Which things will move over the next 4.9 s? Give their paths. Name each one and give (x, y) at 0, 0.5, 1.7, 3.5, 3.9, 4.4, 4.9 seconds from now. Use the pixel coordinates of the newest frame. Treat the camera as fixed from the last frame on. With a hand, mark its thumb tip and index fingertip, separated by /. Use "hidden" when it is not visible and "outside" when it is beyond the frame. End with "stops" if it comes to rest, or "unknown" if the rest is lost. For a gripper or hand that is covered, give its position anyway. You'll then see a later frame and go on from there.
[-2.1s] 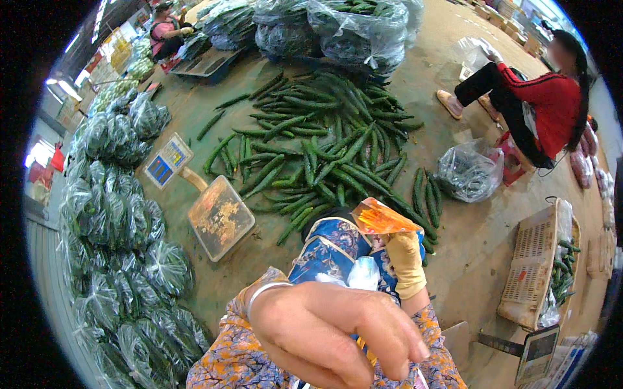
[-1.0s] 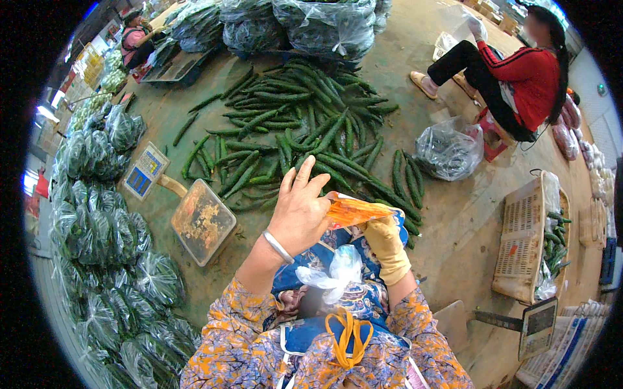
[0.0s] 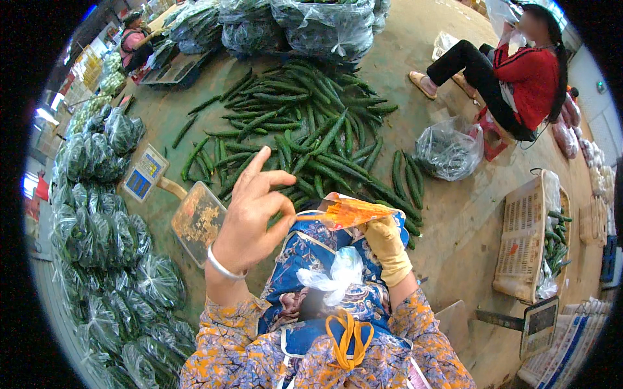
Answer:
clear packet of orange snack sticks: (356, 212) (351, 207) (362, 208) (370, 204) (375, 202) (379, 191) (376, 187)
orange snack stick: (308, 213) (345, 372) hidden hidden hidden hidden hidden
orange snack stick: hidden hidden hidden (353, 188) (332, 206) (306, 376) outside
left hand: (290, 218)/(286, 217) (327, 348)/(324, 333) (341, 203)/(349, 192) (314, 196)/(311, 192) (312, 211)/(305, 211) (284, 360)/(287, 351) outside/(290, 381)
right hand: (365, 222)/(363, 210) (369, 219)/(358, 208) (362, 221)/(357, 206) (351, 221)/(347, 199) (357, 221)/(357, 201) (363, 218)/(367, 201) (367, 219)/(371, 204)

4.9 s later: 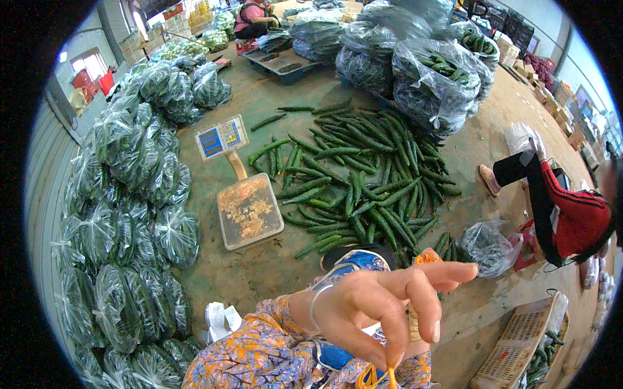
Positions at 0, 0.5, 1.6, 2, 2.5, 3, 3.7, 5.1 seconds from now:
clear packet of orange snack sticks: (427, 258) (427, 268) (416, 266) (408, 264) (397, 272) (404, 270) (403, 269) (419, 262)
left hand: (367, 374)/(381, 367) outside (386, 264)/(391, 228) (401, 272)/(408, 247) (393, 281)/(399, 258) (376, 242)/(391, 245) (367, 238)/(388, 241) (366, 229)/(386, 227)
right hand: (408, 281)/(416, 270) (407, 282)/(415, 271) (401, 278)/(404, 266) (416, 277)/(418, 256) (425, 284)/(408, 269) (421, 279)/(424, 263) (420, 278)/(430, 263) (423, 282)/(419, 270)

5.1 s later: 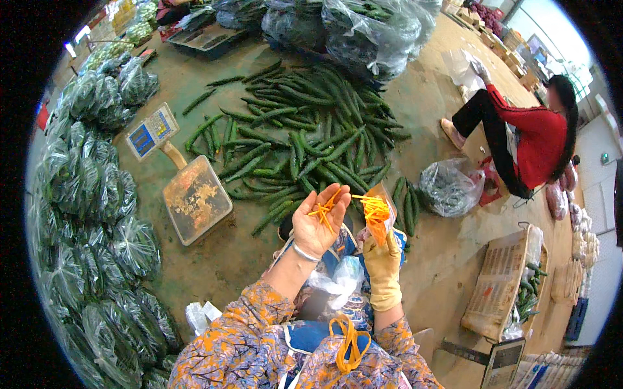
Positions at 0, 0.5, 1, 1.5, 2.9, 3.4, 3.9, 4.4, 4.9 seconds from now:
clear packet of orange snack sticks: (378, 213) (383, 221) (388, 220) (387, 222) (383, 228) (389, 226) (389, 226) (390, 225) (395, 224)
handful of orange snack sticks: (324, 210) (315, 219) (332, 212) (334, 206) (429, 285) (423, 253) (439, 270) (437, 270) (368, 259)
left hand: (310, 190)/(331, 184) (304, 198)/(319, 193) (321, 191)/(344, 181) (323, 184)/(346, 181) (407, 263)/(445, 283) (422, 228)/(447, 241) (432, 237)/(466, 253) (435, 232)/(469, 250) (368, 235)/(388, 254)
right hand: (386, 234)/(379, 221) (390, 240)/(381, 226) (395, 240)/(388, 225) (393, 241)/(388, 227) (390, 244)/(386, 229) (401, 241)/(391, 226) (401, 244)/(395, 229) (401, 242)/(394, 227) (395, 242)/(387, 229)

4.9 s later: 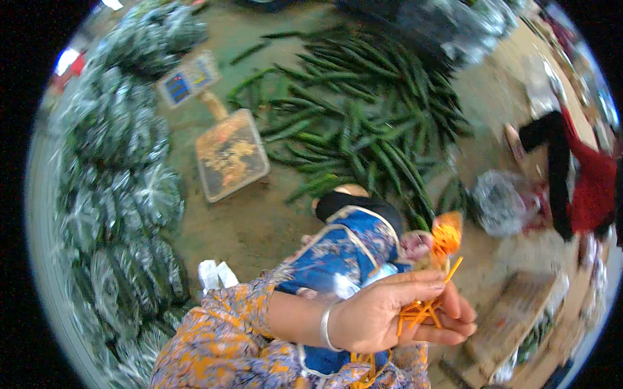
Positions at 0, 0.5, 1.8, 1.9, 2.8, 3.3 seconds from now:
clear packet of orange snack sticks: (446, 237) (444, 232) (440, 239) (442, 236) (437, 225) (437, 229)
handful of orange snack sticks: (422, 310) (345, 347) (340, 305) (332, 295) (298, 236) (346, 168)
left hand: (432, 279)/(446, 314) (343, 337)/(327, 366) (347, 291)/(365, 322) (327, 264)/(350, 286) (289, 218)/(306, 221) (315, 138)/(359, 125)

